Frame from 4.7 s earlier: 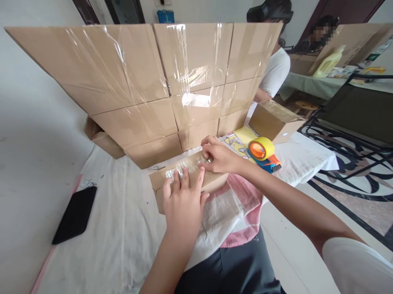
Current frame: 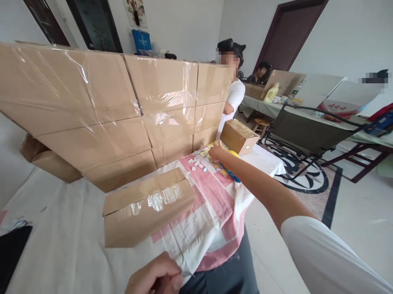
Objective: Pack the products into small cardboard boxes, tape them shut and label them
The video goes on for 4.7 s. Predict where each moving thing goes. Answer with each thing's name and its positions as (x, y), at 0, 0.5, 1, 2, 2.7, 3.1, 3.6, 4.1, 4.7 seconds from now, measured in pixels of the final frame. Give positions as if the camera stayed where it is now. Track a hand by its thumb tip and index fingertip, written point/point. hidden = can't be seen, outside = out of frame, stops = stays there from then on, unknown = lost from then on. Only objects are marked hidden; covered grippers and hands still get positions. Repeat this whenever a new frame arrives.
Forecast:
small brown cardboard box: (147, 208) (147, 208) (148, 208) (150, 208) (155, 208) (162, 215) (160, 221) (163, 219) (164, 236)
small white label: hidden hidden (211, 223) (187, 214) (184, 203) hidden hidden hidden hidden
right hand: (216, 160)/(212, 158) (206, 248)/(198, 227) (226, 235)/(219, 238) (194, 213)/(194, 216) (189, 208)/(192, 209) (188, 221)/(183, 203) (186, 233)/(182, 201) (182, 233)/(183, 201) (186, 241)/(197, 193)

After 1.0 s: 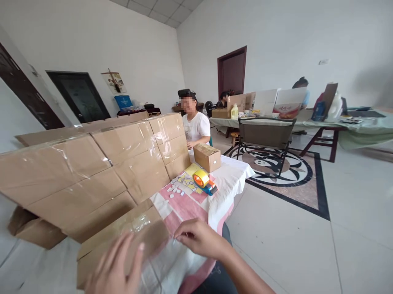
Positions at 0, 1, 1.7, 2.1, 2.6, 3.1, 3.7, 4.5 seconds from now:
small brown cardboard box: (119, 239) (127, 241) (125, 240) (126, 242) (124, 246) (127, 245) (122, 252) (240, 173)
small white label: (174, 238) (162, 236) (161, 228) hidden hidden hidden hidden hidden
right hand: (177, 240)/(172, 245) (163, 234)/(163, 238) (160, 233)/(164, 233) (161, 246)/(157, 230) (161, 259)/(157, 229) (157, 260)/(157, 228) (156, 264)/(166, 216) (237, 192)/(254, 172)

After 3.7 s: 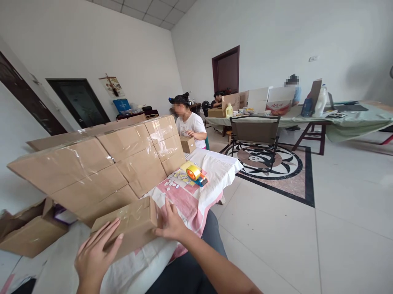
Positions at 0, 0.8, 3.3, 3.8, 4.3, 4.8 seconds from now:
small brown cardboard box: (126, 226) (212, 166) hidden (191, 148) stops
small cardboard box with notched flaps: (34, 231) (34, 231) (7, 220) outside (42, 284) (93, 251)
purple tissue pack: (63, 216) (63, 216) hidden hidden (131, 197) (152, 215)
left hand: (118, 234)/(118, 221) (130, 234)/(122, 225) (26, 235)/(30, 215) outside outside outside
right hand: (152, 236)/(161, 202) (217, 179)/(231, 162) unknown

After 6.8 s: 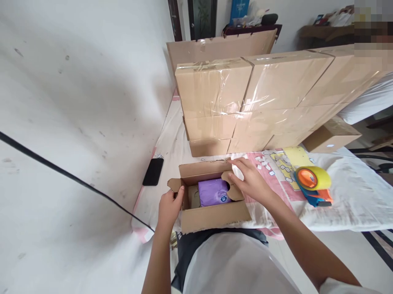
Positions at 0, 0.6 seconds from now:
left hand: (183, 187)/(180, 199) (222, 197)/(224, 192)
right hand: (228, 175)/(225, 164) (235, 188)/(235, 165)

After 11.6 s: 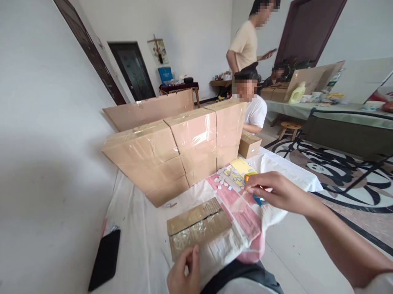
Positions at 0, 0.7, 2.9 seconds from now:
strip of clear tape: (221, 220) (200, 223) (198, 218)
left hand: (194, 249)/(195, 251) (214, 240)/(210, 224) unknown
right hand: (250, 190)/(247, 196) (205, 210)/(205, 213) (236, 176)/(237, 173)

